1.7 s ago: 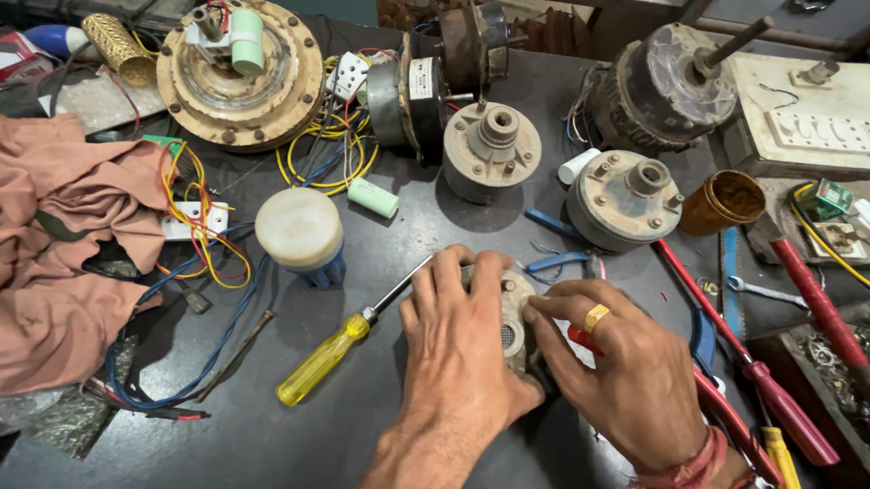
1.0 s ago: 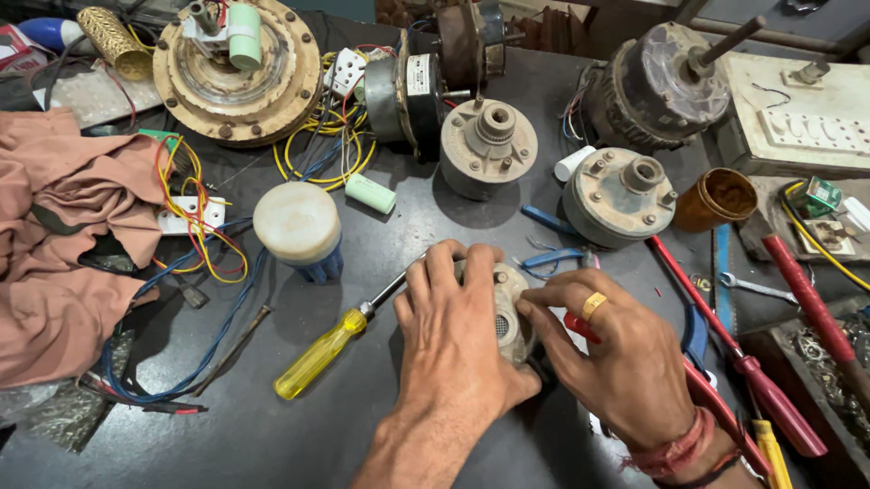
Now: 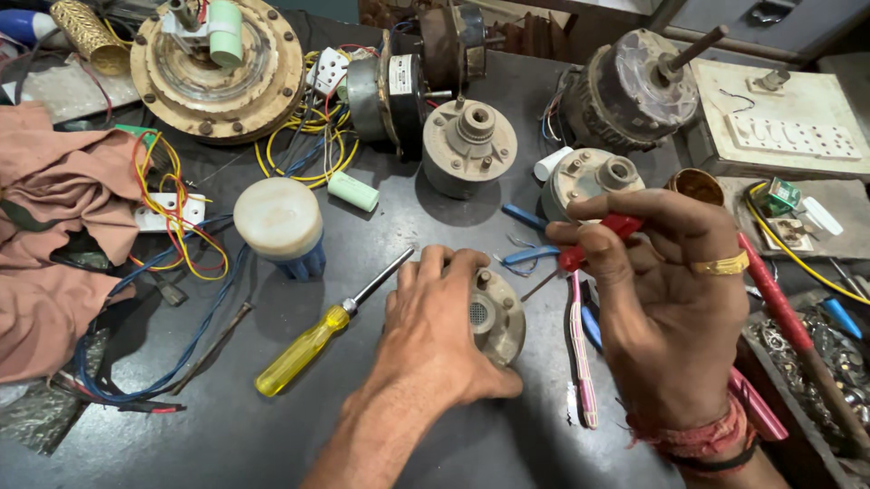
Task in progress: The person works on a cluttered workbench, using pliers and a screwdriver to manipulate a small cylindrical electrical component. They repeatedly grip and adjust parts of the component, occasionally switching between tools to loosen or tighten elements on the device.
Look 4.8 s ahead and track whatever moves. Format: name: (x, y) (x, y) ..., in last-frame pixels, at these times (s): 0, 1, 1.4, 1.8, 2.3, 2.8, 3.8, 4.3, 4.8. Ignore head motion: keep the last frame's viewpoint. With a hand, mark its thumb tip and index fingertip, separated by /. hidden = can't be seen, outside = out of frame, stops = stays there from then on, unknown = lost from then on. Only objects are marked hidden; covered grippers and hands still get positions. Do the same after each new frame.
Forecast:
small red screwdriver: (571, 259) (537, 267) (545, 270) (549, 271) (540, 270) stops
right hand: (592, 234)/(625, 205) (549, 253)/(559, 198) (552, 252)/(559, 192) (558, 253)/(567, 190) (545, 245)/(552, 182) (556, 250)/(560, 187) (557, 249)/(561, 189) (547, 244)/(557, 189) (552, 244)/(561, 187)

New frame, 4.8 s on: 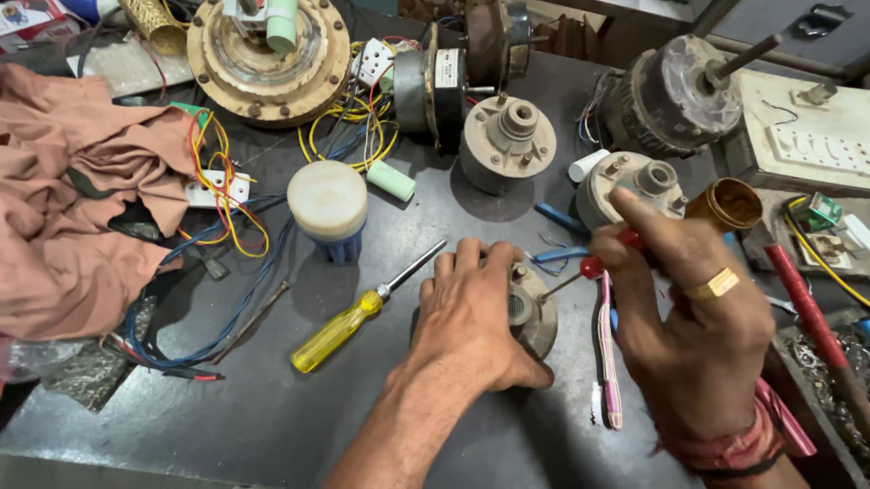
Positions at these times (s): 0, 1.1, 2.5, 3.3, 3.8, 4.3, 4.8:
grey metal horn driver with mesh opening: (506, 314) (507, 316) (506, 316) (544, 282) (539, 303) (537, 322) (537, 312)
small red screwdriver: (591, 268) (598, 265) (598, 270) (586, 338) (607, 357) stops
left hand: (538, 383)/(512, 255) (538, 387)/(512, 257) (545, 380)/(518, 258) (578, 350)/(536, 206) (498, 191)/(558, 230) (493, 195)/(535, 260) (419, 180)/(538, 246)
right hand: (606, 246)/(623, 191) (617, 251)/(634, 191) (625, 259)/(642, 194) (558, 333)/(542, 296) (533, 368)/(566, 283) (522, 380)/(560, 278) (533, 377)/(553, 279)

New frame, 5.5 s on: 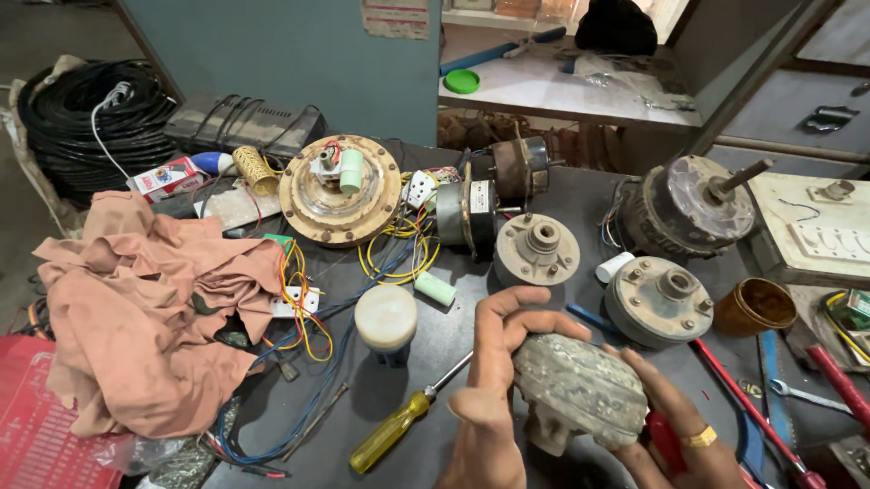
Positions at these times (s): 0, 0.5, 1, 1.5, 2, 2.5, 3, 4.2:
grey metal horn driver with mesh opening: (576, 391) (559, 424) (558, 423) (552, 423) (552, 424) (559, 424) (562, 416) (569, 419)
small red screwdriver: (663, 437) (628, 430) (637, 421) (646, 412) (649, 401) (605, 436) (595, 424) (593, 418)
left hand: (453, 397)/(540, 300) (515, 326)/(522, 363) (535, 322)/(538, 356) (517, 395)/(520, 380) (523, 398)/(516, 385) (539, 486)/(526, 385) (549, 479)/(529, 380) (556, 486)/(543, 351)
right hand: (609, 438)/(629, 358) (596, 406)/(581, 407) (590, 410)/(573, 424) (619, 395)/(605, 395) (672, 374)/(670, 345) (614, 433)/(643, 397) (600, 432)/(627, 393) (613, 406)/(608, 366)

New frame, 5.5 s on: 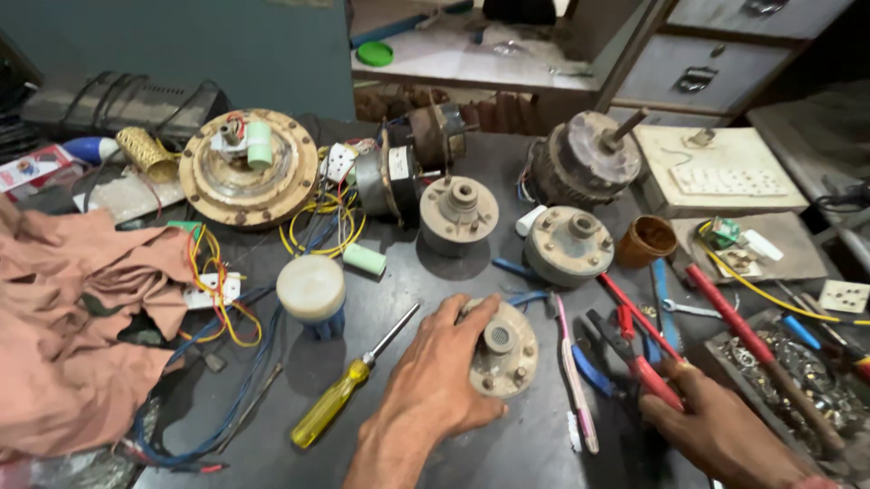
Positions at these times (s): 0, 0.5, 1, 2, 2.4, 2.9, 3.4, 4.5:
grey metal horn driver with mesh opening: (493, 349) (508, 364) (491, 357) stops
red-handled combination pliers: (642, 368) outside (515, 465) (520, 457) (523, 467) (558, 454) (500, 447) (563, 443)
small metal screw: (488, 383) (488, 383) (508, 389) (512, 388) (508, 393) (514, 386) stops
left hand: (499, 417)/(490, 298) (521, 363)/(485, 309) (514, 346)/(475, 307) stops
right hand: (644, 403)/(665, 369) (577, 441)/(556, 434) (510, 452)/(479, 460) (532, 479)/outside (521, 486)/outside (567, 463)/(540, 476) (500, 465)/(466, 460) (580, 469)/outside

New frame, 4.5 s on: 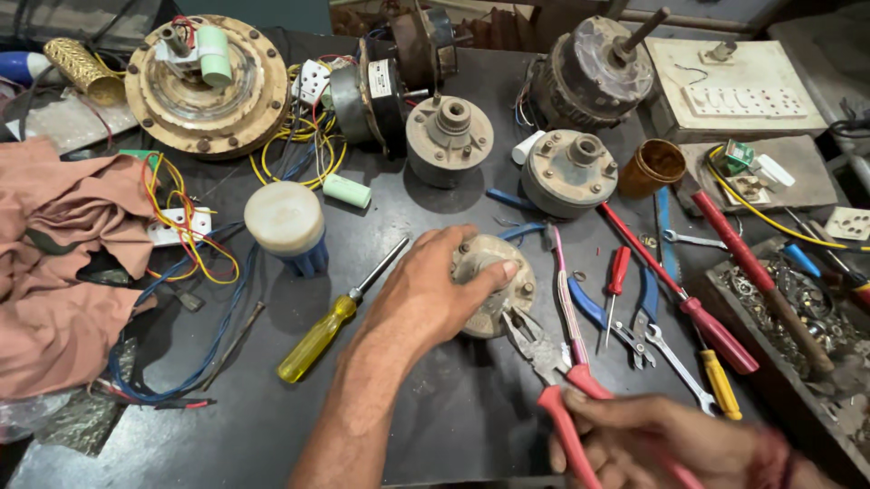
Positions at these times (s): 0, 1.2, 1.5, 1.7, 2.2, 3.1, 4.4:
red-handled combination pliers: (557, 376) (606, 285) stops
left hand: (506, 270)/(468, 231) (500, 265)/(464, 236) (500, 265)/(462, 235) (492, 263)/(458, 237) (487, 266)/(451, 239) (438, 247)/(436, 247) (427, 254)/(424, 234)
right hand: (573, 401)/(547, 432) (514, 333)/(508, 316) (514, 332)/(508, 314) (518, 332)/(514, 301) (507, 333)/(517, 305) (512, 332)/(517, 289) (504, 333)/(519, 288)

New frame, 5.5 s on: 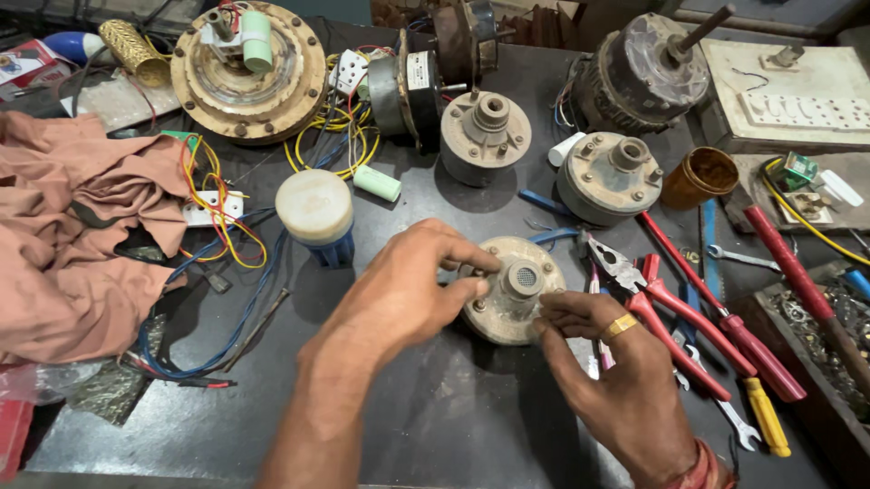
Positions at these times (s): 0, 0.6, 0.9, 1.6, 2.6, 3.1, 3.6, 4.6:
grey metal horn driver with mesh opening: (513, 289) (508, 288) (516, 290) (535, 276) stops
red-handled combination pliers: (644, 293) (644, 293) (644, 293) (644, 293) (591, 353) (618, 379) (657, 419) (525, 383)
pink and white toothbrush: (598, 323) (598, 323) (598, 323) hidden (634, 342) (641, 348) stops
small metal screw: (540, 316) (491, 356) (467, 377) stops
left hand: (481, 288)/(489, 259) (460, 271)/(454, 232) (481, 342)/(494, 233) (518, 338)/(514, 231) (517, 343)/(526, 234) (516, 342)/(525, 232) (512, 341)/(522, 232) (489, 327)/(513, 240)
right hand: (538, 337)/(547, 300) (478, 400)/(469, 381) (513, 339)/(512, 312) (530, 322)/(539, 304) (640, 364)/(654, 385) (657, 397)/(618, 391) (552, 423)/(510, 424) (520, 405)/(480, 413)

